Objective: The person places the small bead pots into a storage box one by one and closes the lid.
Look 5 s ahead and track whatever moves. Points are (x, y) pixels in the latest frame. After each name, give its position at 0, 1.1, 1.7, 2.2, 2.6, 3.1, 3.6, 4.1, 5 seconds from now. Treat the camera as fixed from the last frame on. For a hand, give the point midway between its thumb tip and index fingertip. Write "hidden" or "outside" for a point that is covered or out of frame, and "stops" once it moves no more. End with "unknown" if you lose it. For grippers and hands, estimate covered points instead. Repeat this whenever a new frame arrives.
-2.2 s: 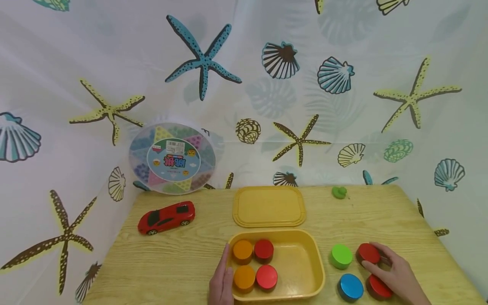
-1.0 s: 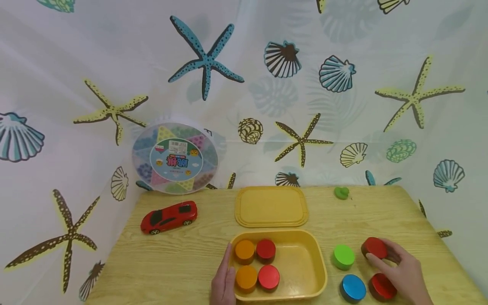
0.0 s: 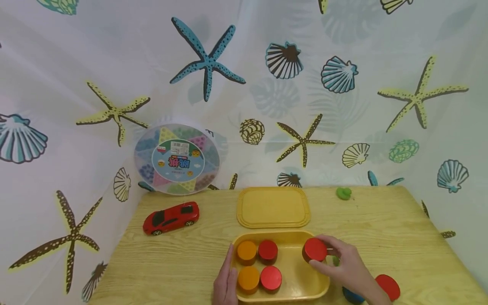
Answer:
red bead pot: (314, 251) (287, 249) stops
red bead pot: (387, 287) (387, 287) (387, 287) (387, 287) (387, 287) (387, 287) (387, 288) (388, 286) (371, 268)
right hand: (291, 238) (269, 240) (267, 241) (287, 238) (325, 237) (350, 257) (355, 266) (357, 263) (340, 250)

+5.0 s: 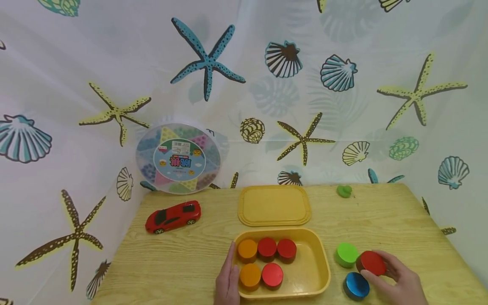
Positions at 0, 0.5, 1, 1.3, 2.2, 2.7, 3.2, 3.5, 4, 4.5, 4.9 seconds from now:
red bead pot: (371, 264) (337, 259) (311, 260) (301, 265) (293, 272) stops
right hand: (341, 247) (310, 243) (288, 247) (279, 251) (271, 263) (272, 262) (283, 244) (299, 237) (315, 236) (321, 241) (320, 239)

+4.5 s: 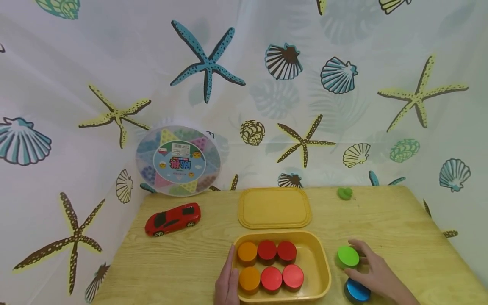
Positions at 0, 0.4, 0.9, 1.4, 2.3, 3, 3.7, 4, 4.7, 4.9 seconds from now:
green bead pot: (347, 258) (346, 256) (345, 254) (344, 254) (335, 246) (311, 250) (310, 252) (307, 253) stops
right hand: (322, 244) (321, 242) (318, 242) (318, 242) (311, 233) (288, 240) (286, 244) (285, 245) (285, 241) (286, 238)

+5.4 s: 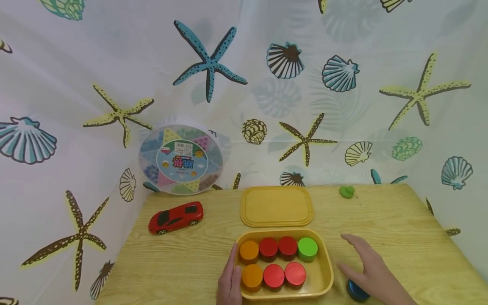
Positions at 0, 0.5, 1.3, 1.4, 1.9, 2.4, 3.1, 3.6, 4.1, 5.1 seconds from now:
blue bead pot: (357, 291) (357, 291) (359, 287) (358, 287) (354, 279) (344, 268) (324, 267) (318, 268) (316, 271) (315, 275)
right hand: (315, 238) (332, 261) (330, 270) (330, 270) (327, 261) (319, 250) (299, 253) (291, 258) (288, 262) (287, 244)

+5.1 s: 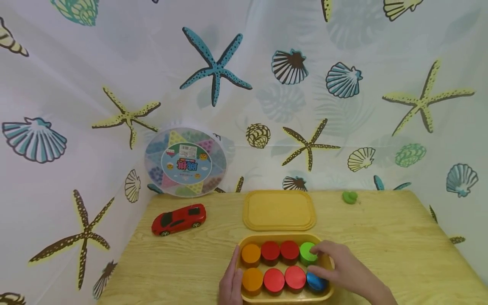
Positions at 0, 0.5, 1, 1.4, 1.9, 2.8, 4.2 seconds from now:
yellow storage box lid: (280, 211) (280, 211) (280, 211) (280, 211) (279, 211) (274, 190) (287, 242)
left hand: (227, 244) (212, 231) (219, 211) (230, 203) (233, 201) unknown
right hand: (289, 248) (304, 210) (296, 203) (290, 198) (290, 199) (293, 182) (299, 218)

